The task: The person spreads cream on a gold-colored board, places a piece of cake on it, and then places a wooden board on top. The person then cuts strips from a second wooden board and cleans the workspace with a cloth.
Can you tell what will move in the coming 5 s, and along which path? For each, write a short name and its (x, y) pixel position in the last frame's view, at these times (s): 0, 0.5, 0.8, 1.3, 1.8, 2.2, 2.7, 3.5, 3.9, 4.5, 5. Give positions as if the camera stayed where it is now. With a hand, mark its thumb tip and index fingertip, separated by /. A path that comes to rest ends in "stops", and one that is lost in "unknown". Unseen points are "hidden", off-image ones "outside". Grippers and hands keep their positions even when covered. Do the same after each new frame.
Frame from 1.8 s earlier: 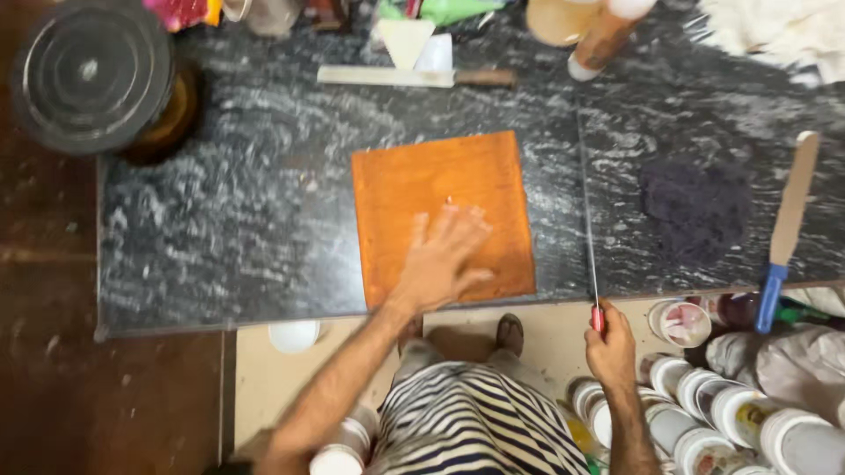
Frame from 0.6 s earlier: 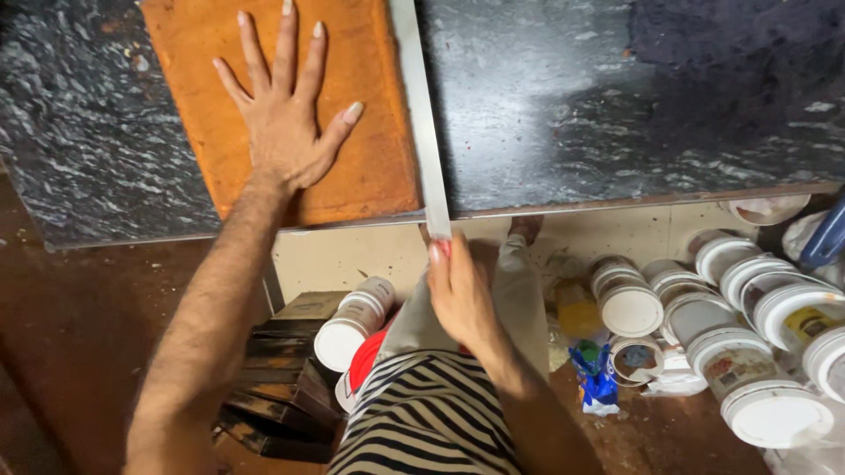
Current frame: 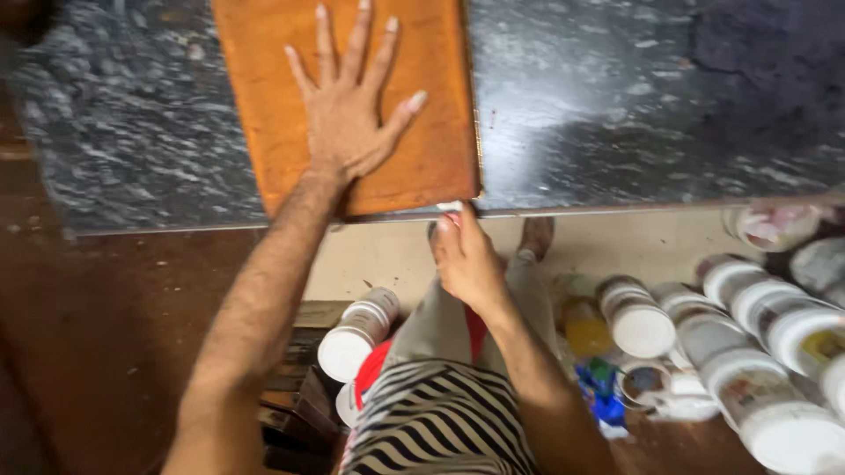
brown-crusted square cake layer: (350, 86) (353, 87) (355, 87) (374, 88) (366, 84) (366, 79) (361, 79) (375, 54) (354, 31) (288, 51) (112, 116)
long red-handled knife: (450, 207) (441, 226) (437, 236) (405, 201) (401, 238) (386, 239) (366, 213) outside outside outside outside
right hand: (446, 233)/(445, 242) (436, 266)/(427, 260) (422, 276)/(419, 270) (396, 232)/(394, 234) (375, 271)/(377, 252) (357, 247)/(367, 224) (342, 251)/(341, 253) (445, 105)/(433, 58) outside (427, 65)/(430, 19) (265, 133)/(277, 85)

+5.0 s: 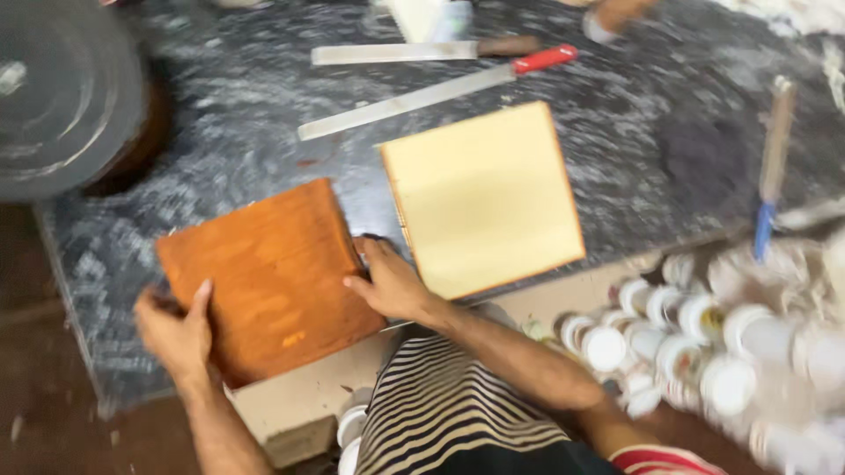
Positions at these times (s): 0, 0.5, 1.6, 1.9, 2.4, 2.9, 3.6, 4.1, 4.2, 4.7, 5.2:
brown-crusted square cake layer: (271, 280) (472, 167) stops
pale yellow square cake layer: (482, 201) (487, 199) (493, 165) stops
dark purple cloth: (704, 161) (704, 161) (601, 248) (627, 192) (611, 195) (599, 141) (611, 80) (611, 80) (611, 80) (648, 39) (636, 37)
blue-handled palette knife: (772, 169) (772, 169) (772, 169) (738, 160) outside (844, 186) (758, 227) outside (834, 170) (740, 204) (557, 155)
left hand: (209, 285)/(167, 286) (455, 203)/(402, 170) (584, 235)/(592, 235) (662, 212)/(643, 159) (629, 197)/(615, 174) (583, 117)/(574, 114) (366, 161)/(330, 156) (374, 156)/(349, 167) (419, 133)/(387, 129) (648, 62)/(621, 22) (461, 253)/(414, 221)
right hand: (356, 274)/(360, 240) (642, 218)/(663, 172) (672, 237)/(663, 200) (722, 216)/(749, 184) outside outside (768, 246)/(754, 241) outside (843, 207)/outside (752, 232)/(731, 209) (591, 199)/(584, 170)

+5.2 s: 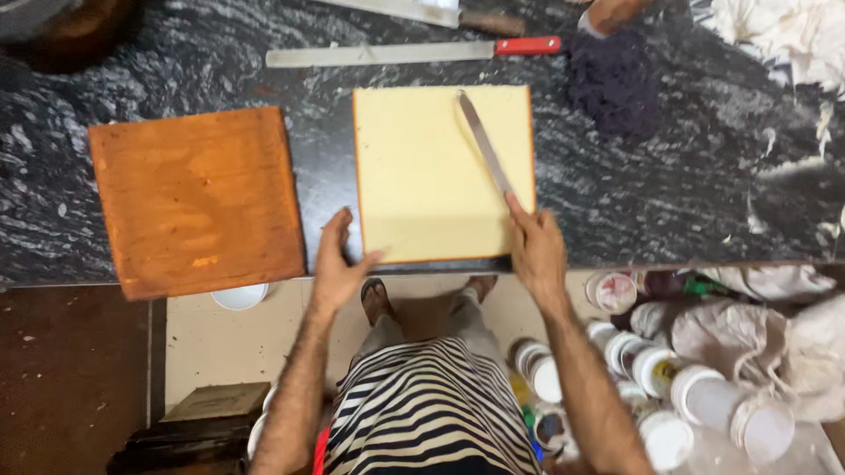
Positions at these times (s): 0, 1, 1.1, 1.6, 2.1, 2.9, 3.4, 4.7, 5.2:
blue-handled palette knife: (498, 174) (345, 176) (341, 191) (546, 169) (455, 232) (841, 230) (817, 238) (530, 254) (412, 254)
left hand: (382, 250)/(342, 208) (379, 266)/(334, 209) (378, 265)/(333, 208) (417, 271)/(383, 211) (458, 267)/(395, 215) (484, 250)/(424, 196) (500, 241)/(445, 190) (394, 252)/(358, 225) (302, 289)/(280, 265)
right hand: (520, 225)/(519, 194) (372, 228)/(376, 200) (372, 241)/(375, 211) (544, 205)/(547, 183) (480, 270)/(472, 246) (816, 251)/(833, 237) (772, 259)/(783, 252) (548, 289)/(550, 258) (430, 293)/(430, 262)

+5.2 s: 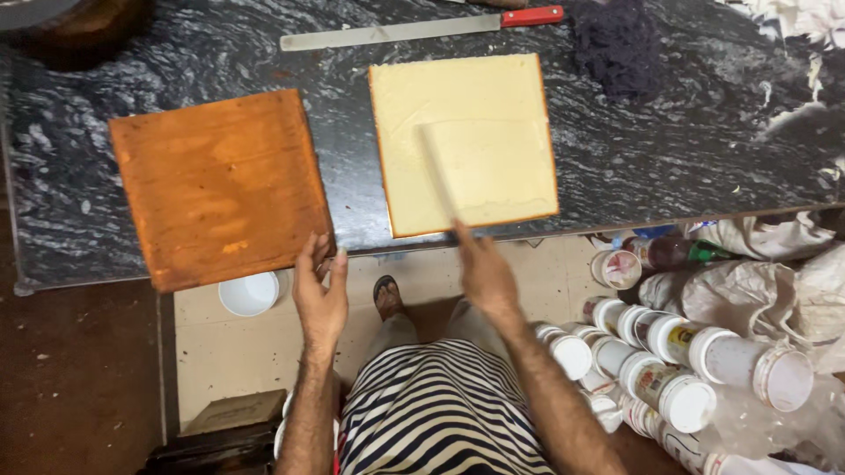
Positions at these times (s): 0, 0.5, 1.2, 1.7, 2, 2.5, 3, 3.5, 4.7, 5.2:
blue-handled palette knife: (449, 208) (537, 135) (463, 187) (839, 149) outside (764, 160) (748, 199) (626, 216) (541, 238) (620, 103)
left hand: (339, 256)/(313, 235) (250, 283)/(226, 269) (309, 246)/(285, 231) unknown
right hand: (465, 254)/(462, 222) (542, 180)/(543, 154) (483, 217)/(471, 193) (797, 189)/(813, 169) (843, 156)/outside (776, 187)/(784, 181) (749, 228)/(743, 207) (620, 238)/(623, 211) (555, 275)/(545, 249) (633, 129)/(618, 111)

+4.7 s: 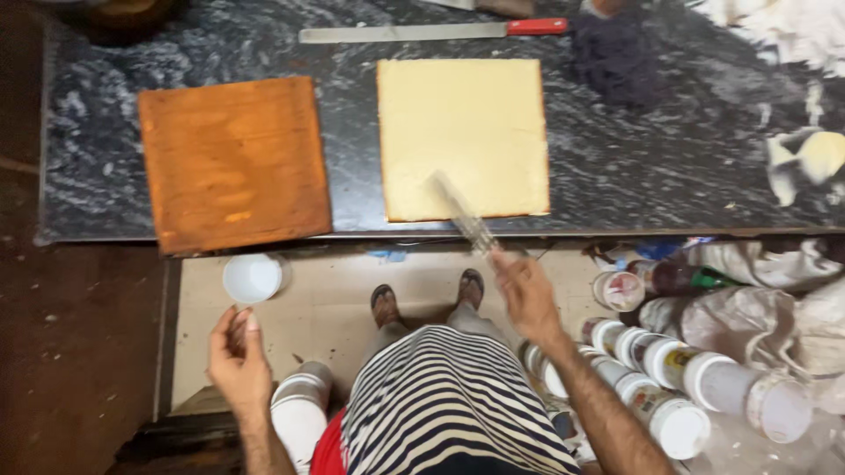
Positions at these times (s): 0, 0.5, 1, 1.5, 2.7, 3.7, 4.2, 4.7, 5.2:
brown-crusted square cake layer: (236, 164) (236, 164) (236, 164) (258, 164) (513, 129) (481, 140) (457, 126) (445, 151) (380, 142)
blue-handled palette knife: (485, 241) (572, 129) (720, 127) hidden (728, 156) stops
left hand: (253, 321)/(236, 307) (336, 258)/(314, 242) (315, 238)/(293, 223) (179, 168)/(142, 166) (410, 142)/(403, 119) (399, 209)/(373, 188) (390, 93)/(351, 66) (389, 202)/(352, 192) (335, 164)/(291, 179)
right hand: (499, 279)/(491, 253) (592, 152)/(581, 134) (704, 168)/(715, 141) (344, 180)/(354, 160) (562, 153)/(564, 115) (541, 183)/(578, 165) (392, 129)/(406, 89) (519, 140)/(538, 111) (503, 101)/(507, 88)

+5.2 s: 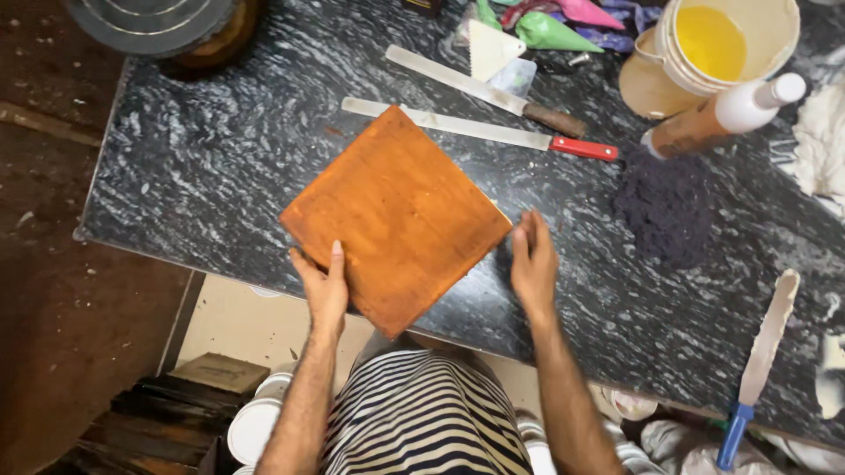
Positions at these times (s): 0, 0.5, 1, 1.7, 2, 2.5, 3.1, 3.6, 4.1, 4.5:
brown-crusted square cake layer: (396, 219) (353, 220) (356, 229) (365, 237) (369, 217) (348, 210) stops
long red-handled knife: (481, 129) (481, 129) (481, 129) (481, 129) (483, 133) (494, 170) (447, 228) (434, 230) stops
left hand: (338, 247)/(297, 244) (278, 254)/(257, 229) (284, 240)/(249, 214) (291, 228)/(266, 202) (334, 227)/(309, 195) (429, 179)/(417, 135) (393, 169)/(372, 132) (424, 215)/(425, 182) stops
right hand: (517, 234)/(527, 217) (451, 277)/(453, 258) (374, 235)/(414, 193) (455, 157)/(473, 132) (560, 169)/(568, 131) (532, 255)/(544, 248) (424, 334)/(432, 336) (422, 337)/(435, 319) stops

